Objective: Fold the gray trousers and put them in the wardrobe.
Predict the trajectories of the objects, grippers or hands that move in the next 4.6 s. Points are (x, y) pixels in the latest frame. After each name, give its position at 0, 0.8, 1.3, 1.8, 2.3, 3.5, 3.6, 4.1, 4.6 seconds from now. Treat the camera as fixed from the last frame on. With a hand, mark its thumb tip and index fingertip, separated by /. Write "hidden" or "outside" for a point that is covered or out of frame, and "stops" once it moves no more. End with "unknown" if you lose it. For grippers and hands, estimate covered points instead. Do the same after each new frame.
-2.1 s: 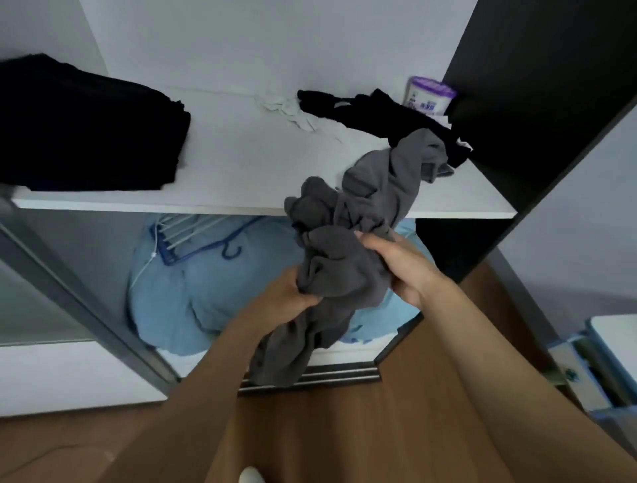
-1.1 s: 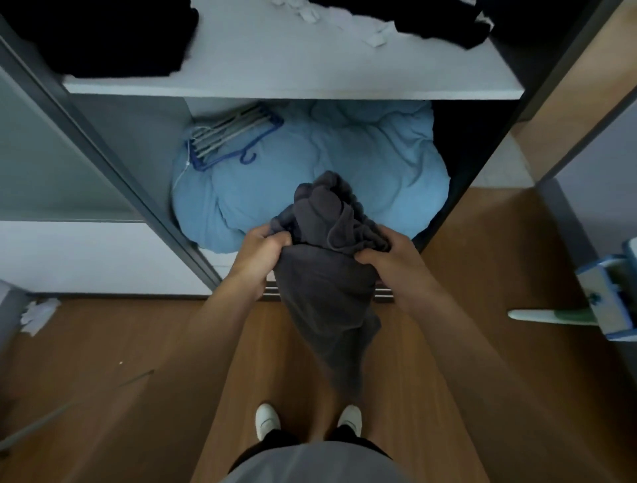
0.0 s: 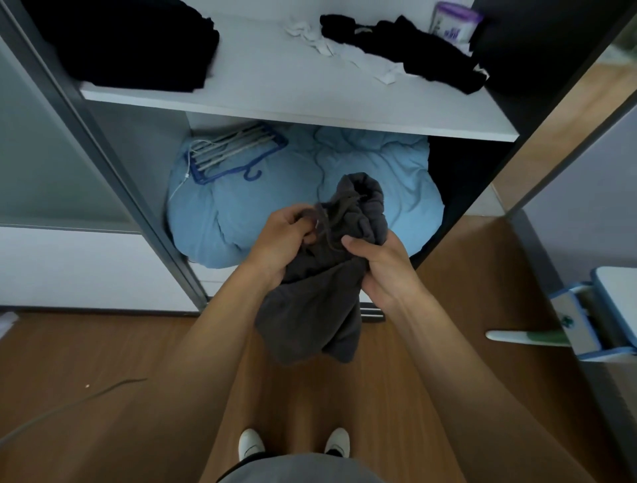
gray trousers: (323, 274) (313, 282) (313, 280) (318, 278) (317, 287) (322, 289) (320, 289) (310, 288) (316, 283)
left hand: (311, 225)/(327, 222) (276, 199)/(289, 201) (301, 288)/(296, 283) (293, 267)/(285, 303) (273, 232)/(281, 219) (239, 210)/(254, 187) (245, 197)/(253, 178) (212, 227)/(224, 217) (234, 204)/(253, 206)
right hand: (341, 240)/(340, 214) (343, 254)/(334, 227) (343, 249)/(332, 227) (344, 255)/(332, 229) (380, 258)/(375, 261) (391, 246)/(381, 227) (387, 242)/(377, 221) (425, 257)/(432, 242) (395, 232)/(393, 219)

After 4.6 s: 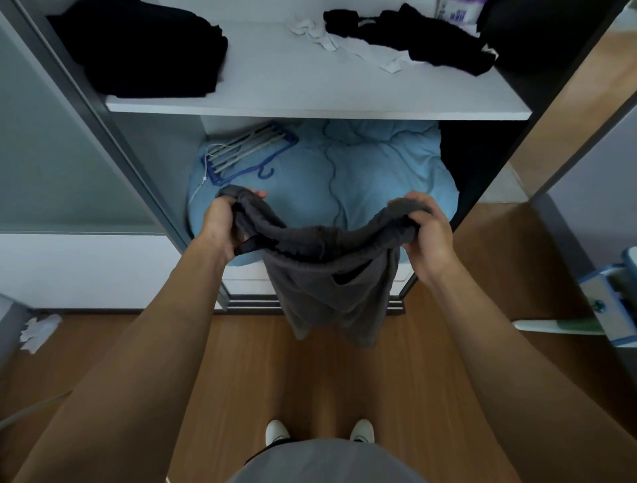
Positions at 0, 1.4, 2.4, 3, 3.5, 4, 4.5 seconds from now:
gray trousers: (328, 269) (322, 277) (319, 277) (309, 279) (328, 271) (335, 271) (326, 270)
left hand: (248, 198)/(266, 199) (298, 243)/(304, 243) (288, 221)/(303, 222) (266, 237)/(275, 220) (310, 247)/(305, 234) (322, 198)/(323, 201) (298, 211)/(300, 208)
right hand: (403, 216)/(400, 203) (349, 232)/(344, 215) (370, 220)/(366, 222) (343, 240)/(357, 232) (345, 216)/(351, 204) (370, 244)/(366, 233) (385, 192)/(360, 198)

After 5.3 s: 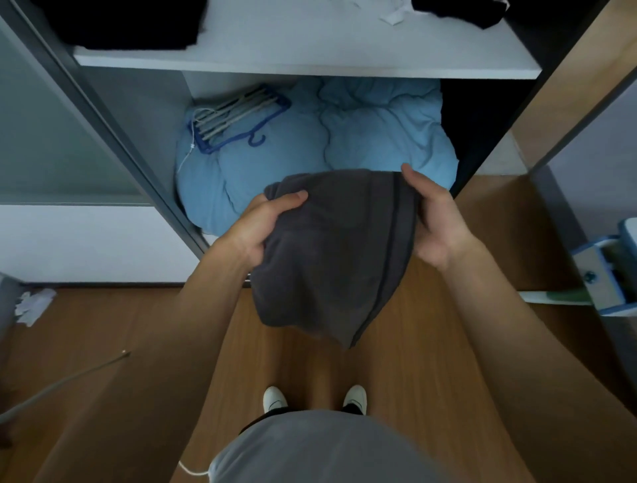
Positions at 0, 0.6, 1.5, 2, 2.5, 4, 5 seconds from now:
gray trousers: (336, 251) (325, 256) (330, 248) (353, 248) (356, 242) (323, 264) (338, 264)
left hand: (306, 197)/(309, 198) (277, 204)/(299, 222) (277, 185)/(280, 193) (284, 230)/(305, 234) (318, 221)/(336, 230) (294, 216)/(289, 229) (314, 208)/(315, 214)
right hand: (397, 171)/(372, 184) (374, 180)/(347, 189) (375, 201)/(352, 199) (388, 196)/(357, 197) (389, 214)/(368, 200) (357, 220)/(350, 218) (366, 223)/(360, 217)

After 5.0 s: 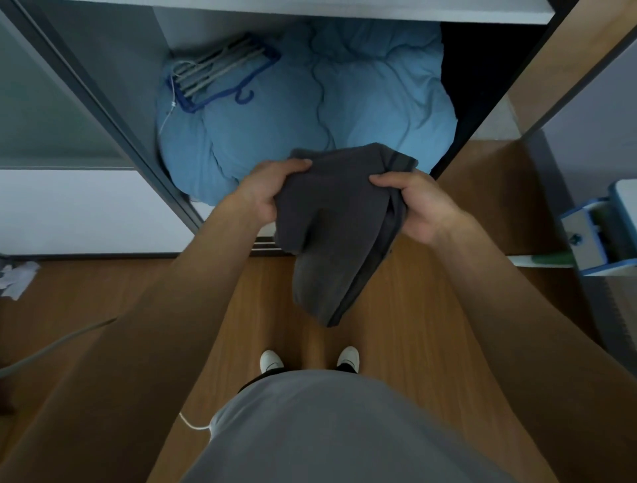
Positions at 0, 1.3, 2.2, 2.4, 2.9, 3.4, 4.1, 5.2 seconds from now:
gray trousers: (338, 224) (322, 227) (365, 227) (349, 231) (343, 200) (299, 209) (310, 239) (218, 172)
left hand: (312, 166)/(314, 172) (290, 136)/(296, 159) (330, 221)/(328, 196) (310, 178)/(319, 179) (293, 150)/(316, 154) (218, 128)/(263, 149) (280, 219)/(291, 214) (207, 216)/(214, 210)
right hand: (368, 180)/(362, 175) (350, 198)/(368, 206) (381, 170)/(365, 173) (390, 171)/(375, 179) (444, 168)/(386, 175) (344, 189)/(344, 181) (348, 216)/(347, 219) (275, 147)/(273, 149)

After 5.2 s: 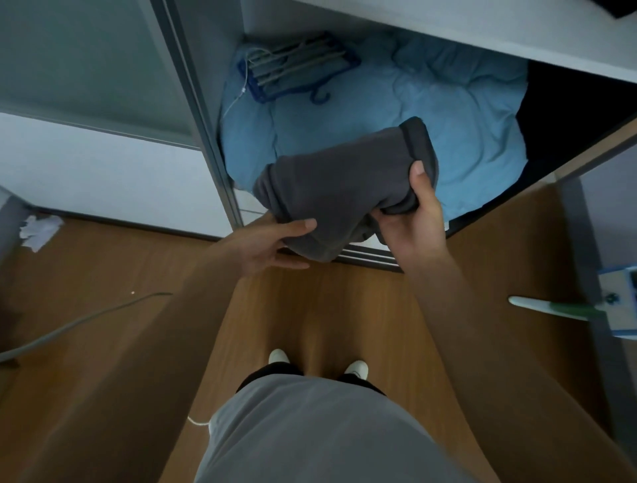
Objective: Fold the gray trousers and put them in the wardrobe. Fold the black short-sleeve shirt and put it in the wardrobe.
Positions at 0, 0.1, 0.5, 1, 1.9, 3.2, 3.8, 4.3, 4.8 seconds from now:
gray trousers: (346, 184) (346, 173) (387, 47) outside outside outside outside stops
black shirt with white neck label: (619, 6) (619, 6) (619, 6) (619, 6) (619, 6) (619, 6) outside outside outside
left hand: (319, 225)/(305, 214) (327, 214)/(318, 202) (335, 46)/(340, 39) outside outside outside outside outside outside
right hand: (404, 169)/(387, 167) (404, 159)/(385, 155) (505, 37)/(460, 30) outside outside outside outside outside outside

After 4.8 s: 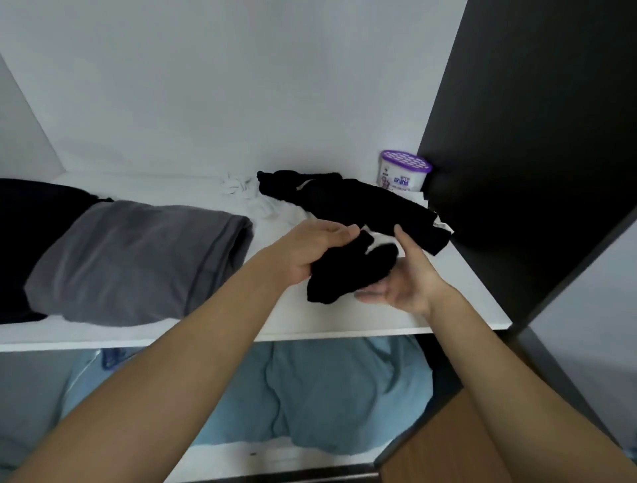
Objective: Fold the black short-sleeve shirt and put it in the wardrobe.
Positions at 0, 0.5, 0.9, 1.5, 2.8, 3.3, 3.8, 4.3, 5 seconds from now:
black shirt with white neck label: (363, 224) (335, 293) (349, 334) outside outside outside outside outside outside
left hand: (359, 230)/(362, 243) (305, 239)/(323, 258) (353, 360)/(350, 356) outside outside outside outside outside outside
right hand: (386, 227)/(359, 261) (324, 372)/(303, 352) (402, 388)/(391, 379) outside outside outside outside outside outside

